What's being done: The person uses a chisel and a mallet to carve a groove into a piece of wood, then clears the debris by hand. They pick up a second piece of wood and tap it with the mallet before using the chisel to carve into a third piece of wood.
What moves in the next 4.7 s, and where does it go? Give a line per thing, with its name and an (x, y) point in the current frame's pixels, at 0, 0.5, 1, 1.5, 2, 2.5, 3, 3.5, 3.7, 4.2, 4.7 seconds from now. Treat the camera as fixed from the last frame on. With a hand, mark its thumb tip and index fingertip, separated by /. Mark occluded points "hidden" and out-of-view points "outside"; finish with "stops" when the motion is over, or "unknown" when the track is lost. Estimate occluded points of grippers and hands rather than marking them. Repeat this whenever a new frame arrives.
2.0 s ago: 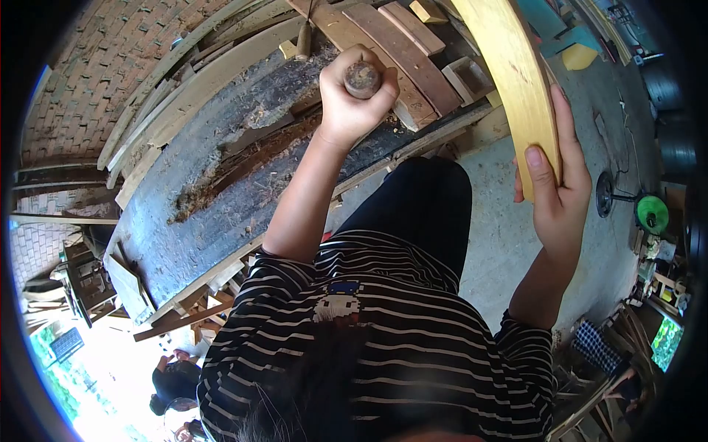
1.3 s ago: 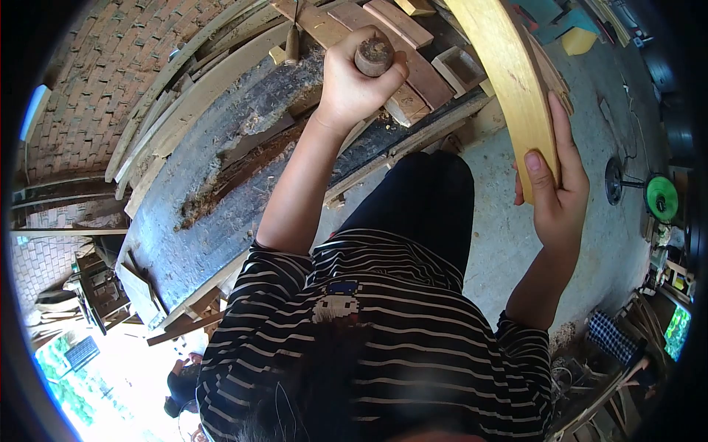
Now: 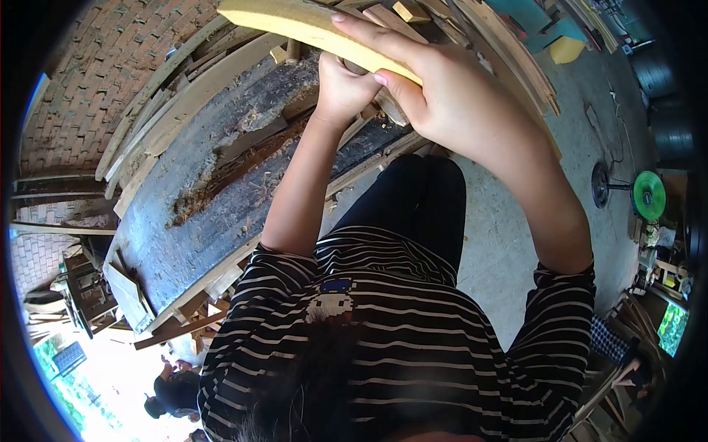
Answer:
wooden-handled chisel: (355, 67) (352, 64) (350, 62) (352, 55) (353, 57) (351, 59) (351, 55) (354, 59) (360, 68) (374, 88) (387, 94)
yellowish wooden bar mallet: (321, 33) (322, 32) (327, 25) (356, 19) (365, 25) (320, 7) outside (370, 18) (338, 48) (431, 96) (395, 73)
grooved wood piece: (350, 131) (350, 131) (350, 131) (350, 131) (350, 131) (350, 131) (350, 131) (350, 131) (350, 131) (350, 131) (326, 144)
left hand: (391, 62)/(380, 42) (391, 58)/(380, 41) (389, 57)/(380, 46) (386, 56)/(379, 53) (384, 60)/(380, 53) (390, 57)/(378, 45) (382, 56)/(378, 50) (384, 64)/(380, 59) (384, 72)/(379, 64) (328, 129)/(315, 117) (323, 143)/(314, 131)
right hand: (376, 71)/(341, 28) (381, 69)/(344, 26) (395, 63)/(354, 0) (401, 59)/outside (409, 74)/(393, 2) (389, 63)/outside (400, 55)/outside (414, 65)/outside (407, 109)/(382, 63) (441, 129)/(449, 100) (400, 121)/(401, 99)

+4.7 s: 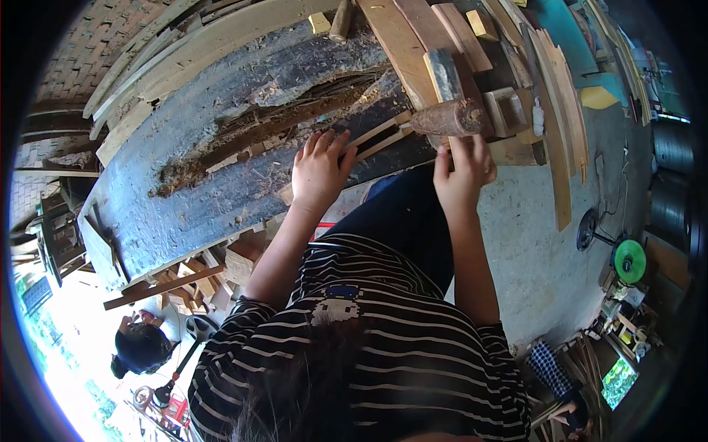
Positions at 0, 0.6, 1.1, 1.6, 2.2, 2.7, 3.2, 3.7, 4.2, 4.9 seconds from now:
wooden-handled chisel: (440, 119) (460, 195) (439, 248) (417, 223) (428, 245) (408, 256) (392, 277) (371, 243) (379, 254) (422, 280)
yellowish wooden bar mallet: (447, 88) (449, 108) stops
grooved wood piece: (354, 151) (353, 159) (366, 167) (368, 171) (381, 156) (367, 219) (346, 252) (350, 233) (347, 225) (385, 227)
left hand: (352, 151)/(344, 132) (361, 164)/(359, 143) (380, 187)/(354, 156) (381, 190)/(356, 164) (380, 188)/(344, 154) (381, 251)/(342, 194) (359, 247)/(331, 245) (318, 186)/(313, 191) (300, 184)/(300, 189) (361, 191)/(358, 197)
right hand: (442, 152)/(452, 129) (457, 152)/(428, 154) (426, 239)/(418, 207) (409, 230)/(423, 197) (419, 260)/(437, 218) (411, 268)/(412, 242) (392, 287)/(391, 250) (353, 248)/(365, 212) (381, 280)/(383, 236) (419, 292)/(419, 254)

